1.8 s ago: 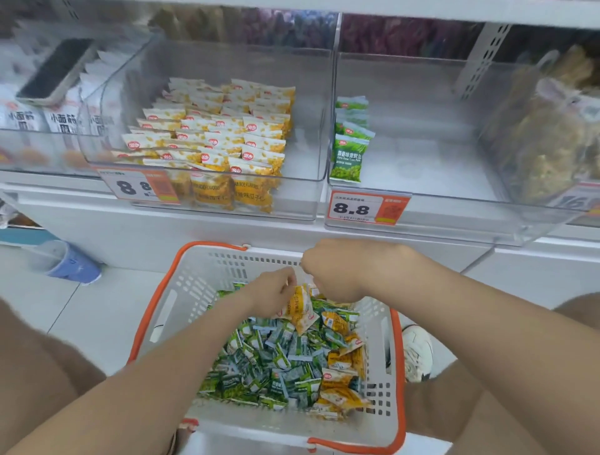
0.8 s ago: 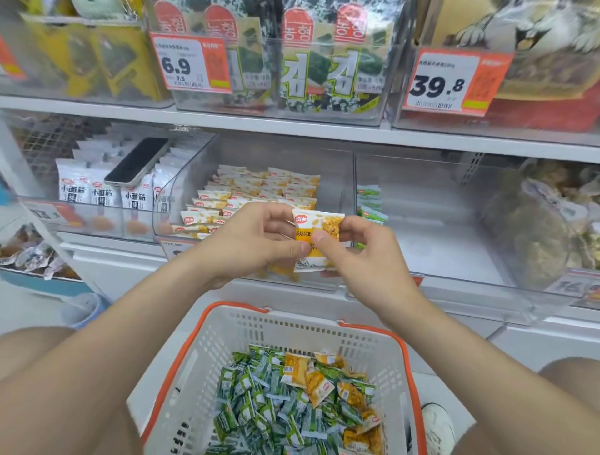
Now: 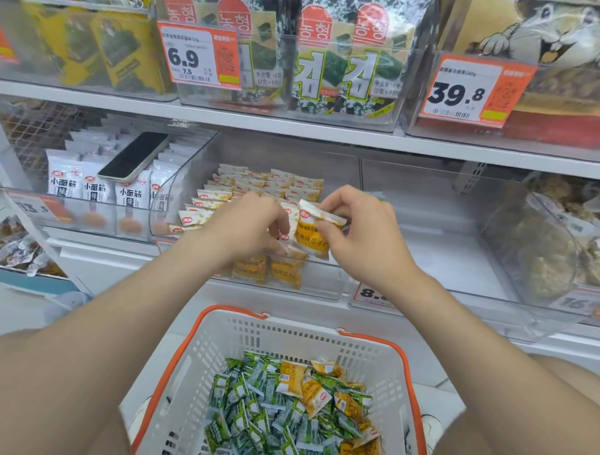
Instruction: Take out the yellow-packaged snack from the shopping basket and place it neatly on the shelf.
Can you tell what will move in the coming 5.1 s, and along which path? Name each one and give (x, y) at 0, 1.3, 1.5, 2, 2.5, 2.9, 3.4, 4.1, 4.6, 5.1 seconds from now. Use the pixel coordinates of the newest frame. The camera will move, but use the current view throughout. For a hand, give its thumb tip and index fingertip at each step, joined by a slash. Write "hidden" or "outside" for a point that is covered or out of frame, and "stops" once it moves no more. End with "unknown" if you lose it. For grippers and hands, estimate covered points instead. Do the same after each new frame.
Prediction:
yellow snack packet: (316, 229) (287, 264) (286, 265) (281, 270) stops
left hand: (284, 251)/(285, 234) (264, 220)/(267, 213) (260, 224)/(266, 208) (260, 226)/(265, 208) (264, 228)/(267, 209) (262, 228)/(262, 206) (263, 222)/(265, 208) (276, 266)/(287, 249) (303, 421)/(295, 421) (276, 418)/(308, 388)
right hand: (320, 224)/(321, 217) (280, 252)/(308, 240) (280, 249)/(306, 243) (298, 235)/(310, 243) (298, 216)/(320, 217) (284, 208)/(285, 214) (283, 217)/(304, 215) (317, 254)/(303, 254) (378, 439)/(375, 445) (361, 422)/(352, 420)

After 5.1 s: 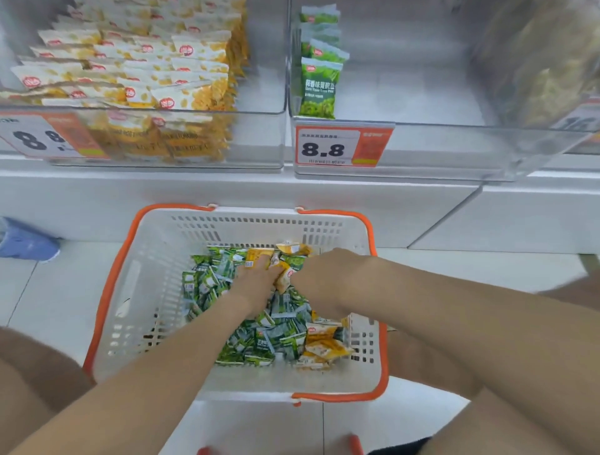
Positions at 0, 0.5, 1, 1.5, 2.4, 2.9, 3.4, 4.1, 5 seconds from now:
yellow snack packet: (259, 257) (267, 263) (277, 197) (267, 43) (257, 42) (272, 5) (268, 9) (258, 22) (258, 22)
yellow snack packet: hidden hidden hidden hidden hidden hidden (341, 293) (341, 293) (345, 307)
left hand: (250, 299)/(279, 269) (255, 264)/(250, 254) (262, 220)/(267, 198) (206, 51)/(201, 53) (204, 97)/(200, 47) (193, 84)/(152, 23) (194, 93)/(165, 51) (156, 82)/(157, 77) (267, 286)/(259, 293)
right hand: (320, 291)/(312, 291) (314, 273)/(311, 277) (279, 228)/(307, 220) (264, 46)/(269, 29) outside (219, 4)/(233, 11) (219, 6)/(267, 18) (212, 103)/(187, 113) (345, 348)/(335, 342)

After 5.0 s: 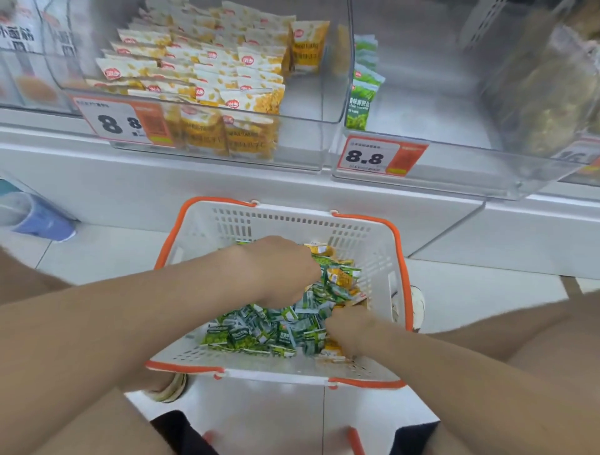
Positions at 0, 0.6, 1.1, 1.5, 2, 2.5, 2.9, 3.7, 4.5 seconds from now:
yellow snack packet: (354, 304) (286, 220) (271, 130) (297, 91) (291, 44) hidden hidden (305, 40) (305, 40)
yellow snack packet: (301, 271) (301, 271) (301, 271) (301, 271) (301, 271) (301, 271) (301, 271) (298, 272) (286, 238)
left hand: (298, 274)/(290, 279) (290, 256)/(265, 190) (301, 158)/(274, 115) (296, 132)/(274, 74) (258, 86)/(249, 69) (255, 91)/(255, 90) (263, 85)/(247, 83) (281, 240)/(269, 240) (258, 243)/(257, 230)
right hand: (354, 341)/(345, 335) (294, 207)/(292, 195) (295, 115)/(306, 67) (289, 107)/(292, 59) (302, 40)/(299, 21) (313, 23)/(306, 3) (288, 11)/(285, 15) (326, 274)/(304, 262) (287, 234)/(301, 252)

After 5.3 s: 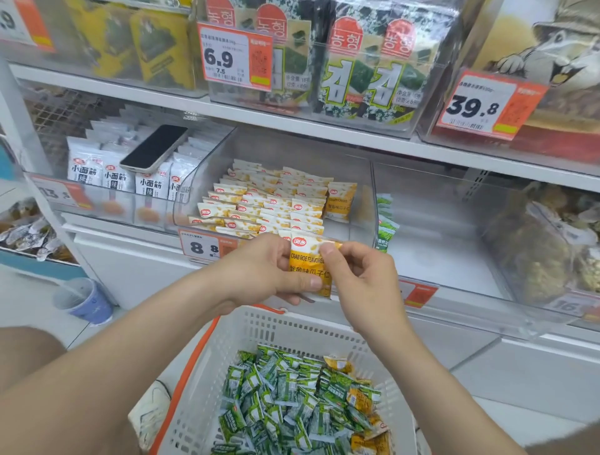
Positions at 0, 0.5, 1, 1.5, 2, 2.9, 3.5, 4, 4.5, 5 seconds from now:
yellow snack packet: (310, 263) (339, 211) (335, 213) (334, 217) (342, 205) stops
yellow snack packet: (359, 400) (359, 400) (359, 400) (359, 400) (359, 400) (353, 400) (317, 369) (324, 287) (346, 227) (335, 227)
left hand: (317, 285)/(315, 272) (313, 237)/(306, 206) (304, 237)/(300, 221) (303, 236)/(295, 224) (322, 304)/(311, 299) (316, 379)/(308, 378) (308, 398)/(311, 351) (328, 313)/(331, 301) (325, 249)/(316, 212) (310, 235)/(305, 212)
right hand: (326, 243)/(323, 263) (336, 210)/(342, 209) (343, 197)/(333, 186) (344, 199)/(337, 183) (342, 294)/(340, 289) (363, 414)/(366, 423) (325, 354)/(325, 354) (330, 285)/(341, 303) (349, 230)/(354, 211) (344, 207)/(336, 200)

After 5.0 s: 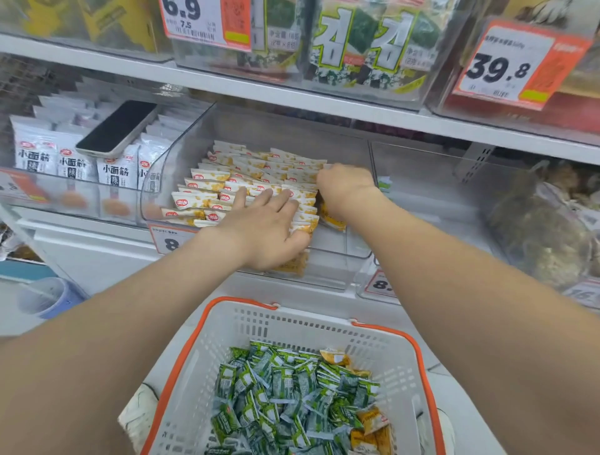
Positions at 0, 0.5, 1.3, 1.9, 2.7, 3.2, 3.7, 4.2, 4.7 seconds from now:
green snack packet: hidden hidden hidden (338, 409) (341, 312) (399, 250) (386, 235) (376, 229) (375, 234)
left hand: (303, 227)/(296, 199) (305, 230)/(296, 199) (321, 311)/(318, 304) (313, 374)/(309, 374) (343, 337)/(330, 314) (398, 286)/(395, 250) (388, 242)/(387, 207) stops
right hand: (340, 193)/(330, 185) (338, 189)/(329, 169) (362, 316)/(356, 317) (364, 440)/(346, 427) (349, 323)/(343, 329) (396, 259)/(394, 245) (384, 240)/(403, 232) (374, 239)/(397, 201) (388, 245)/(405, 222)

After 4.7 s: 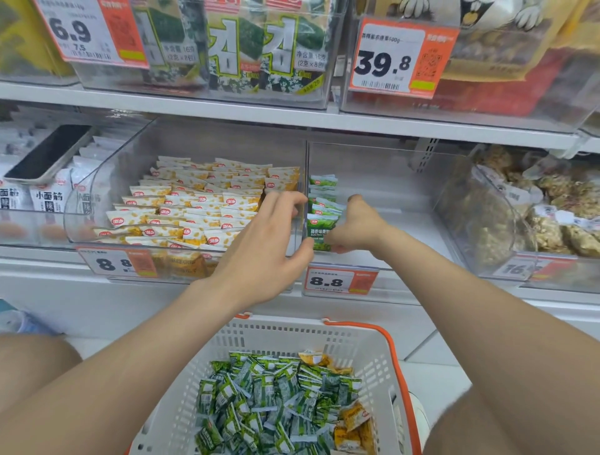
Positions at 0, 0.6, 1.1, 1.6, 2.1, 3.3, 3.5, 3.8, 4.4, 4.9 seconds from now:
green snack packet: hidden hidden (315, 378) (320, 387) (330, 339) (321, 233) (321, 237) stops
left hand: (313, 239)/(310, 201) (316, 336)/(300, 342) (306, 414)/(319, 393) (322, 398)/(321, 375) (337, 371)/(331, 323) (313, 251)/(309, 204) (311, 250)/(305, 208) (309, 269)/(298, 279) (288, 376)/(286, 376) (276, 393)/(289, 382)
right hand: (332, 242)/(350, 217) (339, 309)/(335, 316) (362, 363)/(356, 363) (357, 347)/(357, 351) (342, 367)/(359, 350) (320, 237)/(345, 225) (318, 233)/(339, 241) (341, 238)/(350, 252) (363, 365)/(371, 371) (359, 363)/(359, 371)

